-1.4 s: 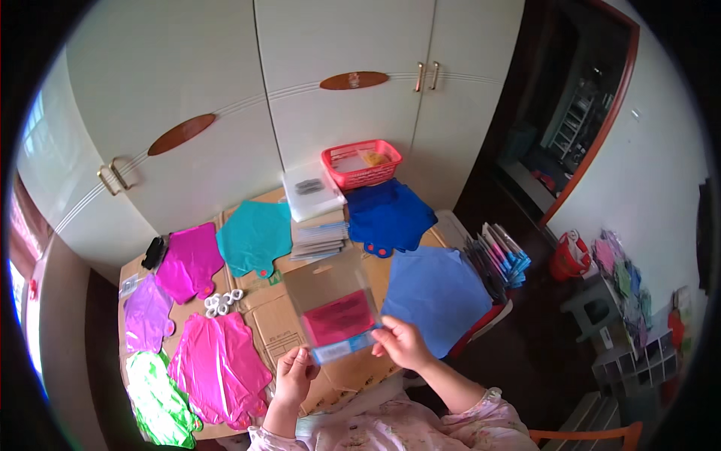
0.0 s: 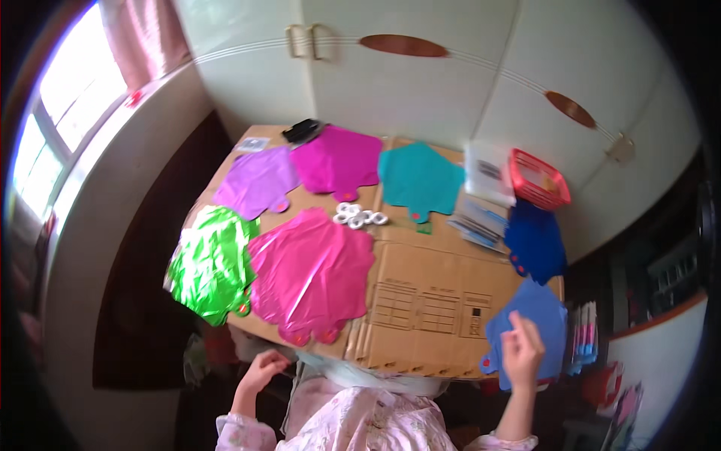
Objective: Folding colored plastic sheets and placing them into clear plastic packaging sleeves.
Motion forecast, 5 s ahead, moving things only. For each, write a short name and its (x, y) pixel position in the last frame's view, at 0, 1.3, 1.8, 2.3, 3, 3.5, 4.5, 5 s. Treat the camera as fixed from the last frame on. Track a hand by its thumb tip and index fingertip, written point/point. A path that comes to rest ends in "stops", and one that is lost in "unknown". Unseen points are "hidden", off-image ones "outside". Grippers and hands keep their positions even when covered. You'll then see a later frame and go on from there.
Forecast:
pink foil sheet: (312, 274) (302, 287) (425, 314) (478, 319) stops
light blue foil sheet: (532, 327) (532, 327) (532, 327) (532, 327) (533, 334) (523, 340) (548, 257) (525, 271)
left hand: (284, 364)/(288, 362) (250, 374)/(254, 376) (207, 350)/(198, 348) (406, 323)/(420, 310) (485, 332)/(494, 328) (477, 335)/(484, 331) (469, 309)/(477, 298) (504, 240)/(487, 216)
right hand: (508, 332)/(514, 314) (344, 294)/(346, 291) (389, 355)/(393, 351) (491, 338)/(504, 329) (496, 335)/(501, 338) (562, 349)/(559, 352) (520, 257)/(518, 253) (509, 294)/(511, 288)

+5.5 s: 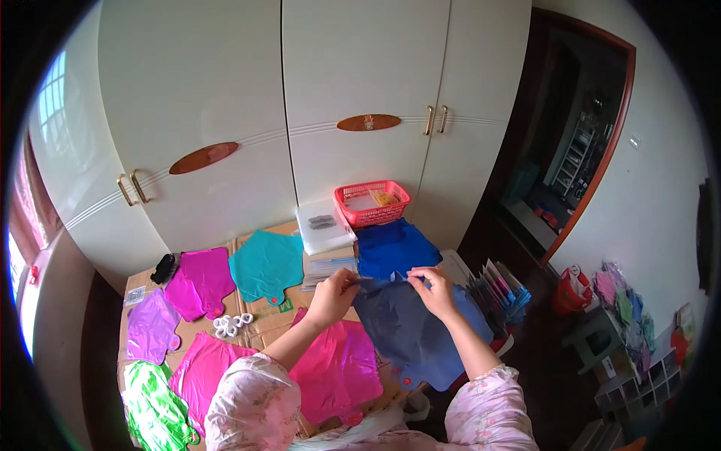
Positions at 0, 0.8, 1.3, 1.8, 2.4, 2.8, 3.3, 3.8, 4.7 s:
light blue foil sheet: (397, 319) (405, 273) (400, 248) (395, 247) (398, 245) (404, 241) (406, 207) (408, 158) (266, 257)
dark blue foil sheet: (397, 247) (397, 247) (397, 247) (361, 266) (374, 266) (376, 254) (442, 217) (362, 133) (230, 281)
left hand: (357, 287)/(353, 282) (372, 298)/(373, 301) (381, 254)/(385, 261) (352, 264)/(354, 268) (366, 274)/(367, 264) (373, 278)/(378, 267) (374, 282)/(382, 273) (363, 276)/(367, 256) (239, 300)/(242, 290)
right hand: (406, 287)/(411, 266) (430, 227)/(442, 218) (389, 270)/(385, 262) (371, 275)/(375, 274) (376, 265)/(381, 264) (383, 258)/(385, 262) (475, 207)/(482, 200) (370, 182)/(366, 182) (260, 288)/(261, 288)

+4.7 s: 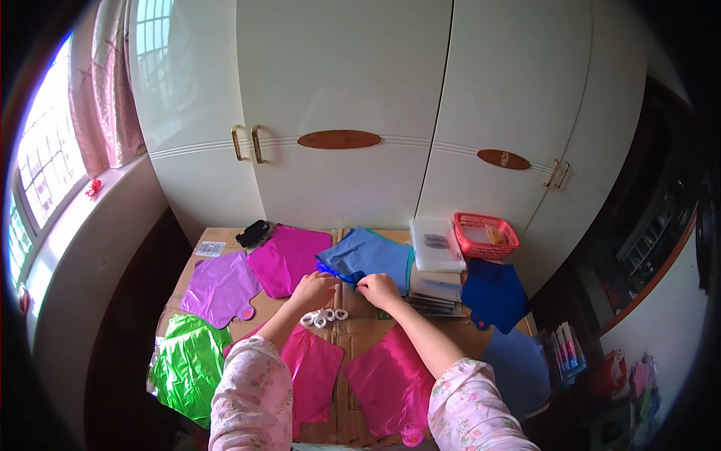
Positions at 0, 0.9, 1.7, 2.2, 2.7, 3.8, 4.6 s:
light blue foil sheet: (372, 257) (374, 257) hidden hidden (324, 237) (310, 255) (264, 269)
dark blue foil sheet: (338, 272) (345, 269) (470, 154) (390, 180) (300, 214) (275, 263) (359, 159)
teal foil sheet: hidden (362, 290) (448, 202) (456, 217) hidden hidden (385, 171)
magenta foil sheet: (286, 259) (286, 259) (286, 259) (286, 259) (286, 259) (288, 282) (369, 201)
left hand: (332, 291)/(339, 282) (342, 294)/(341, 294) (342, 291)/(347, 287) (340, 288)/(349, 281) (268, 297)/(267, 294) (276, 289)/(274, 285) (283, 288)/(272, 264)
right hand: (359, 286)/(358, 286) (359, 284)/(364, 282) (494, 175)/(496, 176) (453, 176)/(442, 175) (301, 264)/(305, 265) (288, 283)/(294, 281) (378, 176)/(381, 167)

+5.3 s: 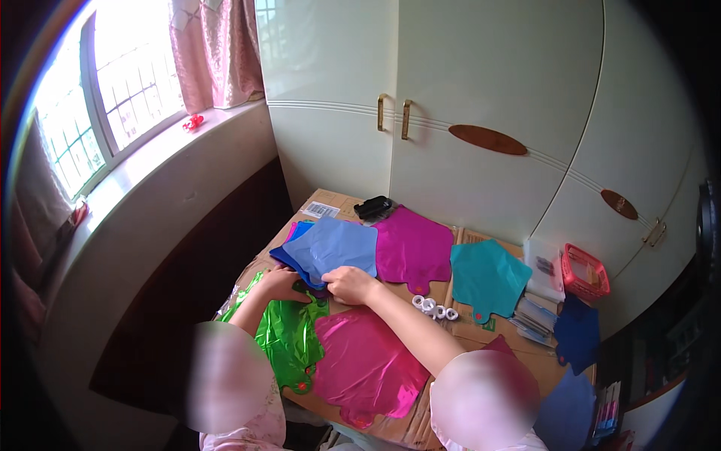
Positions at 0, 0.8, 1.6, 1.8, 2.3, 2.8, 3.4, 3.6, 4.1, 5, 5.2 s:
light blue foil sheet: (335, 249) (338, 249) (335, 247) (335, 246) (338, 242) (338, 242) (341, 240) (342, 239) (318, 248) (247, 276) (280, 335)
dark blue foil sheet: (291, 250) (292, 240) (291, 243) (292, 244) (300, 249) (300, 249) (302, 247) (303, 245) (288, 250) (242, 267) (228, 347)
teal foil sheet: hidden hidden (294, 269) (295, 266) (305, 259) (303, 258) (302, 255) hidden hidden hidden hidden
magenta foil sheet: (293, 232) hidden (299, 274) (305, 272) (318, 267) (314, 265) (311, 264) (310, 258) (378, 142) hidden hidden
light purple foil sheet: hidden hidden hidden hidden hidden (313, 272) (318, 274) (315, 267) (366, 194) (272, 282) (270, 296)
left hand: (306, 303)/(305, 278) (309, 267)/(305, 280) (311, 295)/(313, 283) (313, 288)/(313, 279) (308, 285)/(316, 274) (316, 290)/(323, 282) (321, 294)/(322, 289) (317, 295)/(317, 276) (326, 293)/(326, 266) (236, 365)/(219, 343) (260, 387)/(264, 388)
right hand: (332, 286)/(337, 288) (329, 296)/(332, 291) (327, 286)/(328, 284) (328, 283)/(330, 280) (328, 280)/(334, 276) (327, 274)/(332, 274) (330, 275)/(334, 272) (333, 272)/(337, 266) (418, 174)/(419, 175) (278, 330)/(283, 330) (284, 382)/(288, 380)

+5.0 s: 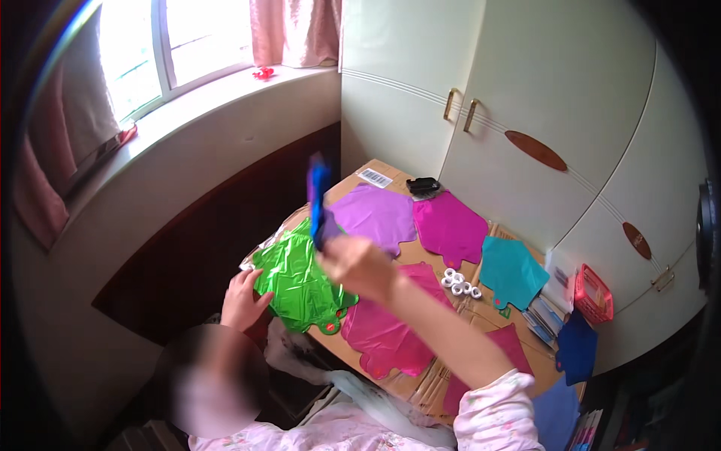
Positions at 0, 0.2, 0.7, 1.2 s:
light blue foil sheet: (319, 206) (324, 273) (318, 276) (320, 270)
dark blue foil sheet: (317, 197) (270, 275) (262, 277) (268, 259)
light purple foil sheet: (327, 225) (319, 240) (304, 271) (292, 295)
green foil sheet: (299, 282) (299, 282) (299, 282) (297, 312)
left hand: (270, 295)/(259, 271) (284, 323)/(287, 326) (285, 313)/(287, 316) (286, 316)/(286, 310)
right hand: (333, 262)/(338, 262) (314, 319)/(319, 319) (302, 321)/(306, 318) (304, 311)/(306, 306)

